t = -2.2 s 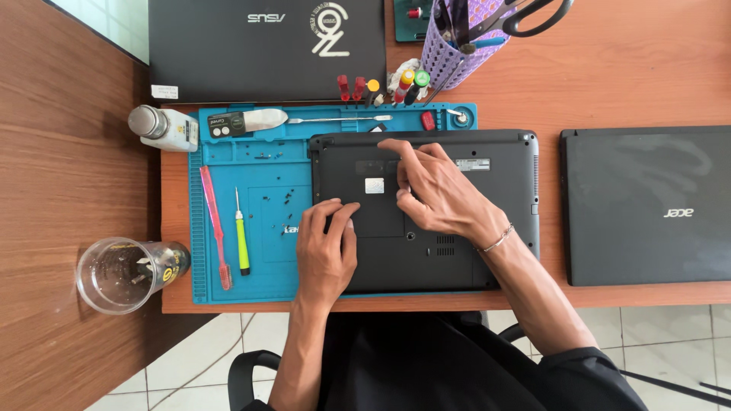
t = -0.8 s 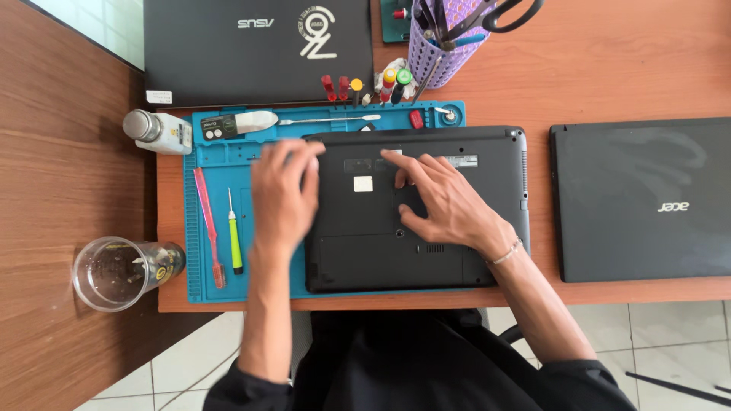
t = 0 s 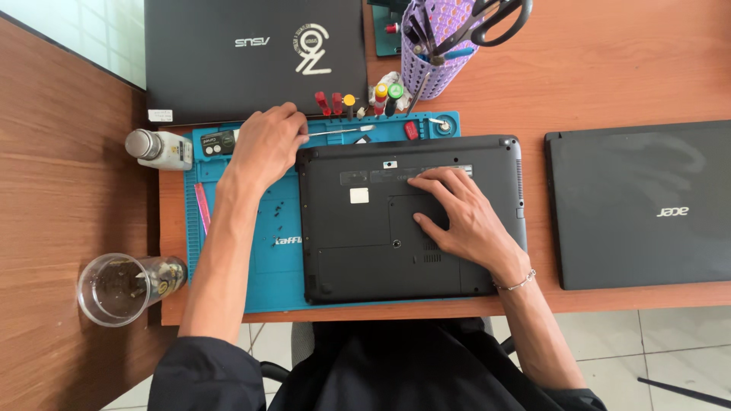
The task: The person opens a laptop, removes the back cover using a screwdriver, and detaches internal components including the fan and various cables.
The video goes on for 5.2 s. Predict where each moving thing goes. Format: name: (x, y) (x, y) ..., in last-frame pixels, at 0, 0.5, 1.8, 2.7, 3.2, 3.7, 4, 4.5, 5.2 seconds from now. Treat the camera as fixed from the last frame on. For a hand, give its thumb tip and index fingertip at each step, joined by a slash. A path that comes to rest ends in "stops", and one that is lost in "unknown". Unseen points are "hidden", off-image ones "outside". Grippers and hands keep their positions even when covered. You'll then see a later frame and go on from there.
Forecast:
metal pry tool: (329, 132) (341, 177) (377, 161) (348, 174) (350, 191) (372, 192) (374, 193) (363, 214) (369, 237)
left hand: (305, 136)/(301, 134) (311, 176)/(305, 176) (366, 181)/(366, 181) (331, 164)/(333, 163) (339, 187)/(338, 191) (367, 189)/(363, 184) (372, 192)/(366, 188) (358, 212)/(354, 206) (365, 234)/(356, 228)
right hand: (418, 218)/(413, 181) (418, 221)/(416, 188) (418, 222)/(416, 184) (417, 223)/(416, 187) (410, 224)/(410, 192) (409, 226)/(409, 194) (406, 224)/(412, 197) (408, 203)/(413, 196) (398, 198)/(413, 196)

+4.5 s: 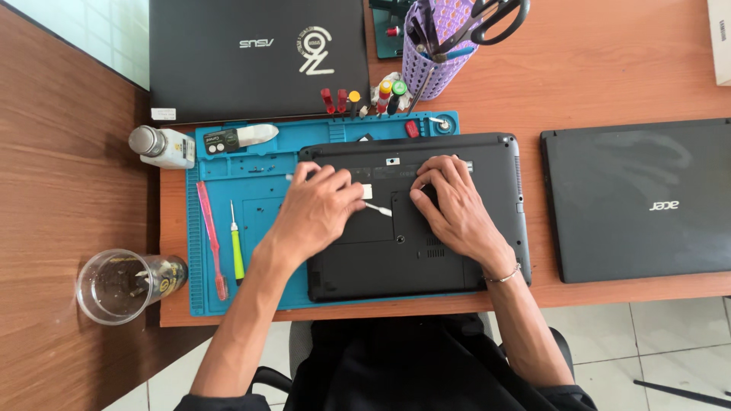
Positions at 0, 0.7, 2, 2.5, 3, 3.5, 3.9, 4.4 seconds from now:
metal pry tool: (369, 205) (375, 228) (345, 222) (339, 208) (394, 187) (400, 183) stops
left hand: (363, 205)/(359, 199) (370, 227)/(361, 221) (362, 221)/(343, 218) (355, 206)/(339, 211) (400, 199)/(394, 191) (412, 196)/(392, 192) (410, 195)/(398, 194) (412, 195)/(397, 196)
right hand: (413, 194)/(418, 188) (403, 190)/(417, 188) (398, 186)/(416, 188) (401, 182)/(420, 188) (433, 168)/(426, 172) (456, 203)/(454, 185) (450, 202)/(457, 191) (452, 202)/(459, 196)

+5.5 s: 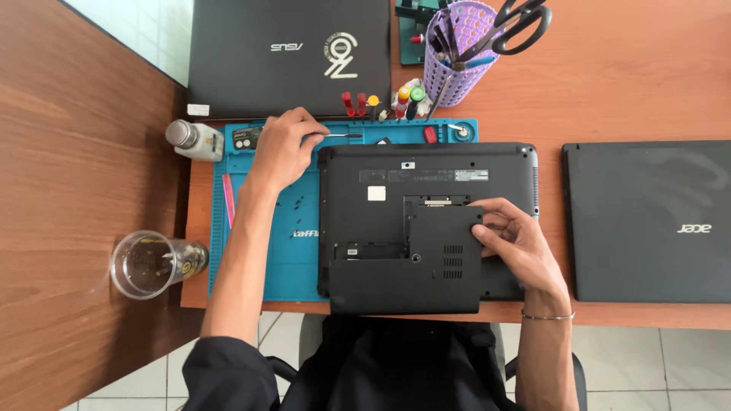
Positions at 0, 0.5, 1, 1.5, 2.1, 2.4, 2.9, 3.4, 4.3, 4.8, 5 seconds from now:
metal pry tool: (331, 135) (332, 133) (310, 129) stops
L-shaped access cover: (420, 272) (424, 254) (425, 249) (434, 241) (435, 216) (422, 207) (438, 214) (456, 213) (486, 211) (449, 210) (430, 207)
left hand: (321, 135)/(326, 134) (324, 132)/(325, 129) (311, 151)/(315, 151) (337, 243)/(332, 235) (336, 229)/(340, 221) (343, 224)/(336, 215) (361, 211)/(352, 187) (385, 197)/(380, 176) (420, 194)/(413, 173) (380, 197)/(372, 175) (359, 196)/(353, 183)
right hand: (475, 229)/(470, 208) (482, 211)/(477, 192) (485, 210)/(483, 191) (512, 215)/(513, 197) (546, 226)/(516, 196) (494, 239)/(500, 195) (515, 233)/(512, 213) (516, 241)/(536, 190) (535, 202)/(554, 213) (535, 201)/(521, 193) (507, 210)/(508, 177)

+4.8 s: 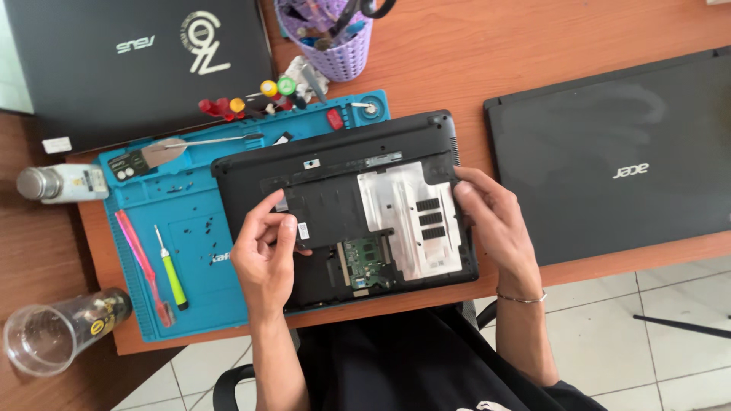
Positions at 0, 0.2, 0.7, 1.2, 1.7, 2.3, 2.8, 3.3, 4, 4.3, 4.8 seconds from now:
L-shaped access cover: (377, 210) (356, 212) (334, 217) (339, 216) (339, 216) (412, 171) (532, 68) (550, 12) (558, 27) stops
laptop bottom case: (347, 237) (347, 237) (347, 237) (347, 237) (347, 237) (347, 237) (347, 237) (347, 237) (347, 237) (347, 237) (356, 225)
black laptop under repair: (354, 242) (354, 242) (354, 242) (354, 242) (354, 242) (354, 242) (354, 242) (354, 242) (354, 242) (354, 242) (354, 227)
left hand: (293, 218)/(282, 194) (270, 222)/(262, 206) (253, 230)/(246, 221) (244, 227)/(247, 240) (253, 227)/(239, 210) (332, 177)/(321, 157) (452, 75)/(443, 46) (481, 25)/(463, 1) (454, 89)/(455, 74) (289, 202)/(290, 199) (235, 264)/(225, 242)
right hand: (461, 188)/(448, 178) (432, 205)/(428, 168) (395, 210)/(393, 176) (420, 192)/(421, 202) (409, 222)/(420, 172) (504, 183)/(518, 131) (652, 59)/(655, 17) outside (623, 46)/(628, 10) (475, 165)/(471, 131) (430, 223)/(453, 166)

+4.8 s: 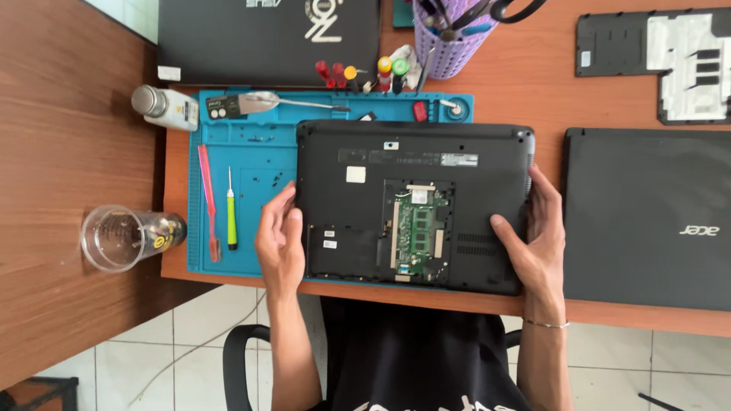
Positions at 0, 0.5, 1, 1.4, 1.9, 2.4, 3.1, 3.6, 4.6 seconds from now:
left hand: (297, 211)/(292, 189) (300, 214)/(291, 191) (317, 211)/(306, 191) (304, 216)/(302, 200) (300, 219)/(287, 208) (330, 224)/(325, 206) (402, 259)/(387, 225) (395, 247)/(390, 213) (401, 287)/(403, 272)
right hand: (494, 219)/(533, 169) (504, 220)/(546, 172) (498, 218)/(528, 171) (573, 215)/(552, 183) (565, 215)/(548, 187) (448, 270)/(455, 234) (429, 288)/(441, 273) (419, 289)/(423, 268) (418, 290)/(426, 271)

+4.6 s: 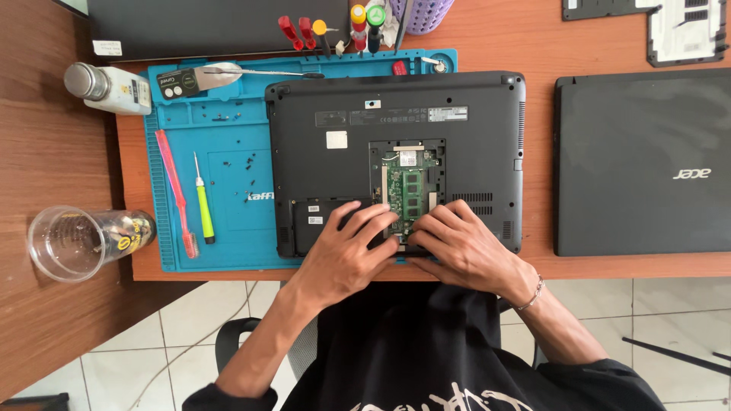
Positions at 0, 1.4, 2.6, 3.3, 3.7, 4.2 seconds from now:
left hand: (393, 260)/(393, 244) (394, 261)/(390, 245) (291, 176)/(271, 168) (285, 178)/(270, 168) (286, 179)/(275, 169) (278, 190)/(271, 182)
right hand: (410, 261)/(417, 240) (527, 177)/(549, 142) (511, 160)/(520, 139) (516, 158)/(522, 143) (517, 158)/(525, 139) (516, 164)/(520, 145)

